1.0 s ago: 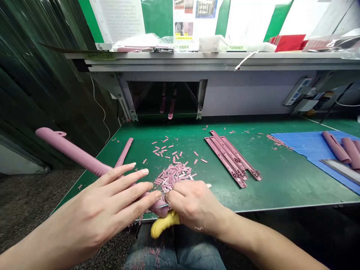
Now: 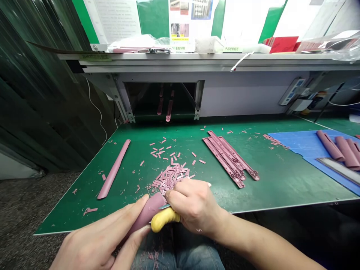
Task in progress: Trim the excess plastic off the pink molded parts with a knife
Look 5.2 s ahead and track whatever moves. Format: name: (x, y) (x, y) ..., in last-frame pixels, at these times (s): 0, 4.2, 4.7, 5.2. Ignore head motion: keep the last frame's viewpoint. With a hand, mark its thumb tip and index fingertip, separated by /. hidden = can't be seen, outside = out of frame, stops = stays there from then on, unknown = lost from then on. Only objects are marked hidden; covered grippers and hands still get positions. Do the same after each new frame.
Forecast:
pink molded plastic part: (135, 224) (214, 160) stops
pink molded plastic part with ring: (169, 110) hidden hidden (136, 207)
small trimming knife: (168, 205) (173, 182) (181, 190) (193, 195)
right hand: (165, 205)/(175, 210) (177, 190)/(172, 178) (178, 201)/(174, 188) (189, 185)/(179, 205)

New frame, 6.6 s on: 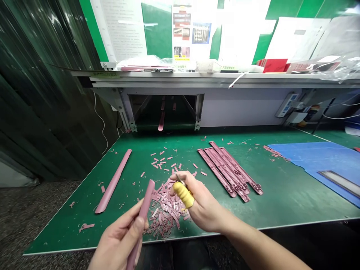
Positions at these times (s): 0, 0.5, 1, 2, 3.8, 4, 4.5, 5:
pink molded plastic part with ring: (141, 225) (142, 224) (143, 222) (145, 249) (125, 236) (95, 194) (79, 216) (59, 202)
small trimming knife: (180, 182) (167, 186) (164, 193) (157, 210) (176, 219) (155, 239) (156, 230) (150, 242)
right hand: (176, 189)/(170, 182) (159, 196)/(174, 194) outside (148, 225)/(166, 215) (175, 230)/(171, 216) (158, 248)/(155, 239) (161, 234)/(164, 237) (156, 248)/(149, 236)

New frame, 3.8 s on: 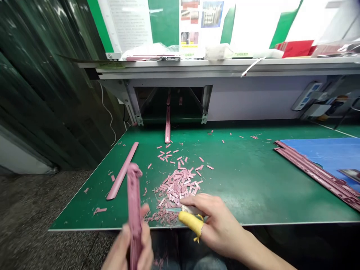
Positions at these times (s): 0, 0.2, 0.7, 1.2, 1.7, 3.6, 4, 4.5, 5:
pink molded plastic part with ring: (134, 221) (106, 181) (92, 200) (74, 185) (82, 210) (135, 227) (114, 180) (102, 199) hidden
small trimming knife: (183, 209) (163, 226) (163, 218) (158, 228) (156, 228) hidden (174, 211) (173, 217) (175, 209)
left hand: (134, 219)/(143, 201) (103, 199)/(122, 172) (123, 230)/(138, 188) (90, 216)/(115, 175) (116, 242)/(135, 191) (147, 245)/(159, 213) (132, 204)/(161, 200) (132, 220)/(159, 207) unknown
right hand: (182, 219)/(177, 206) (165, 234)/(162, 226) (168, 222)/(171, 225) (163, 234)/(157, 223) (164, 229)/(162, 229) (180, 214)/(173, 215) (164, 238)/(178, 215) (174, 213)/(182, 221) (170, 214)/(180, 212)

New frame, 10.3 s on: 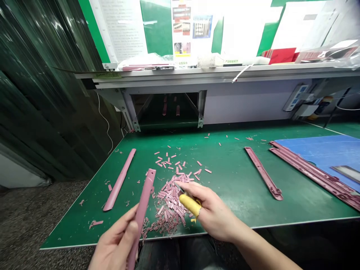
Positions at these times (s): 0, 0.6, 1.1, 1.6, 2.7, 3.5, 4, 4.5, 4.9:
pink molded plastic part with ridges: hidden (162, 232) (142, 218) (165, 219) (156, 235) (164, 224) (168, 228) (167, 226) (119, 204)
small trimming knife: (182, 192) (173, 185) (174, 189) (175, 193) hidden (176, 183) (172, 207) (168, 233) (164, 256)
right hand: (181, 202)/(172, 186) (165, 199)/(181, 192) unknown

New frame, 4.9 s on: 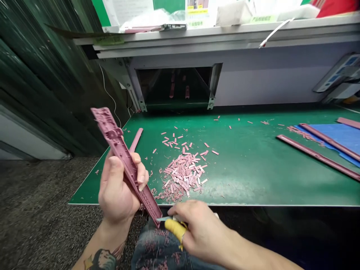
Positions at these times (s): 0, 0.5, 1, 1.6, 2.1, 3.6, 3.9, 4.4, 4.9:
pink molded plastic part with ridges: (127, 167) (100, 167) (131, 176) (127, 161) (107, 190) (152, 185) (151, 178) (151, 178) (147, 177)
small trimming knife: (170, 218) (167, 206) (191, 197) (179, 193) (181, 194) (203, 160) (195, 181) (183, 212) (170, 244)
left hand: (119, 156)/(127, 146) (112, 193)/(113, 155) unknown
right hand: (173, 219)/(170, 216) (172, 208)/(173, 212) (173, 211)/(176, 212) (172, 206)/(187, 198) (184, 192)/(192, 199) (195, 172)/(188, 175) (145, 245)/(169, 214) (149, 242)/(168, 217) (173, 256)/(160, 247)

